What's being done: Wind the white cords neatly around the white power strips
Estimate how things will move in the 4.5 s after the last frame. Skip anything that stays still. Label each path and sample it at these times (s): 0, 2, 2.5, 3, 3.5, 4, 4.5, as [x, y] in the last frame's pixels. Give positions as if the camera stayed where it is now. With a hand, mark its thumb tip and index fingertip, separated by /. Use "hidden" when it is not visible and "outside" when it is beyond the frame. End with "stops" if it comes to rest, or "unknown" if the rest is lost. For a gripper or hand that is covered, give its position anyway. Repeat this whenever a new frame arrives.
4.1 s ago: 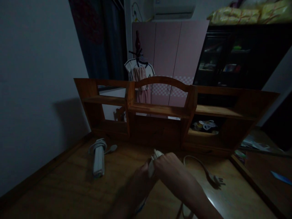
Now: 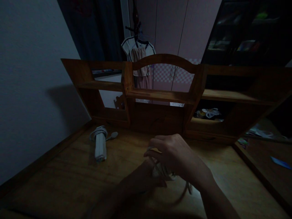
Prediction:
white power strip with cord: [158, 171] [134, 149] [140, 148] [156, 171] [162, 169] [147, 172] [165, 172]
left hand: [170, 183]/[171, 169] [134, 134]/[138, 138] unknown
right hand: [147, 154]/[152, 154] [161, 137]/[157, 138] [133, 174]/[129, 174] [154, 161]/[158, 165] [150, 151]/[157, 147] [147, 149]/[152, 147] [155, 154]/[162, 149]

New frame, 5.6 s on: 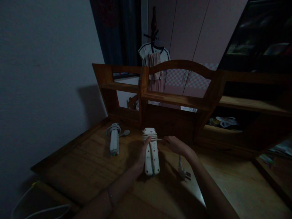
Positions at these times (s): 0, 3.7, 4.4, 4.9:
white power strip with cord: [151, 152] [169, 171] [167, 164] [166, 162]
left hand: [151, 139]/[157, 147] [171, 174]/[173, 166] [169, 171]/[166, 159] [167, 167]/[164, 156]
right hand: [163, 141]/[163, 146] [163, 157]/[164, 151] [165, 153]/[171, 153] [164, 151]/[169, 155]

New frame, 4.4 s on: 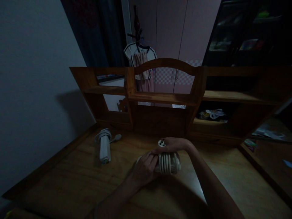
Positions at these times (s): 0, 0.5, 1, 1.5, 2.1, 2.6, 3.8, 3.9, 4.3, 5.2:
white power strip with cord: [161, 164] [159, 162] [158, 160] [161, 164] [160, 164] [161, 170] [147, 163] [145, 167] [144, 165] [154, 177]
left hand: [163, 170]/[159, 159] [160, 167]/[157, 156] [157, 163]/[157, 152] [168, 179]/[159, 153] [169, 175]/[160, 150] [167, 169]/[165, 157] [148, 148]/[150, 146] [148, 149]/[153, 152] [146, 149]/[153, 150] [164, 159]/[166, 160]
right hand: [157, 153]/[163, 152] [156, 152]/[161, 154] [155, 150]/[163, 152] [155, 151]/[167, 152] [154, 153]/[164, 152] [156, 156]/[164, 153] [143, 145]/[144, 129] [140, 152]/[142, 131] [149, 157]/[154, 134] [169, 167]/[170, 149]

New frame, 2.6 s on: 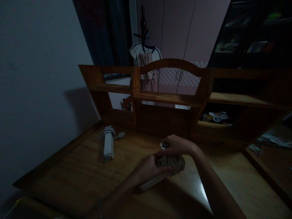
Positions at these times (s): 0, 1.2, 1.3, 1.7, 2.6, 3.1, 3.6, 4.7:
white power strip with cord: [164, 170] [150, 161] [149, 165] [148, 164] [157, 176] [159, 179] stops
left hand: [171, 169]/[168, 157] [152, 147]/[153, 145] [151, 148]/[156, 151] [150, 148]/[156, 149] [167, 158]/[169, 160] [170, 163]/[170, 164] [170, 164]/[171, 163] [168, 163]/[168, 163]
right hand: [160, 155]/[167, 153] [148, 144]/[148, 128] [144, 150]/[147, 129] [153, 155]/[159, 133] [172, 166]/[174, 149] [172, 169]/[175, 150] [173, 170]/[174, 156] [171, 171]/[174, 152]

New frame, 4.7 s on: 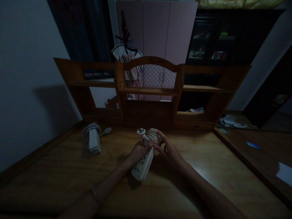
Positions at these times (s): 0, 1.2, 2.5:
left hand: [154, 141]/[154, 144] [151, 137]/[156, 148] [148, 139]/[153, 143]

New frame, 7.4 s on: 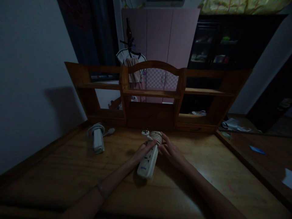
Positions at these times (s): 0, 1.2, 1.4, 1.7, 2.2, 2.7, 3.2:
right hand: [161, 147]/[162, 133] [161, 146]/[162, 133] [161, 146]/[162, 133] [161, 146]/[162, 133] [161, 146]/[163, 133] [161, 146]/[163, 133] [190, 128]/[185, 126]

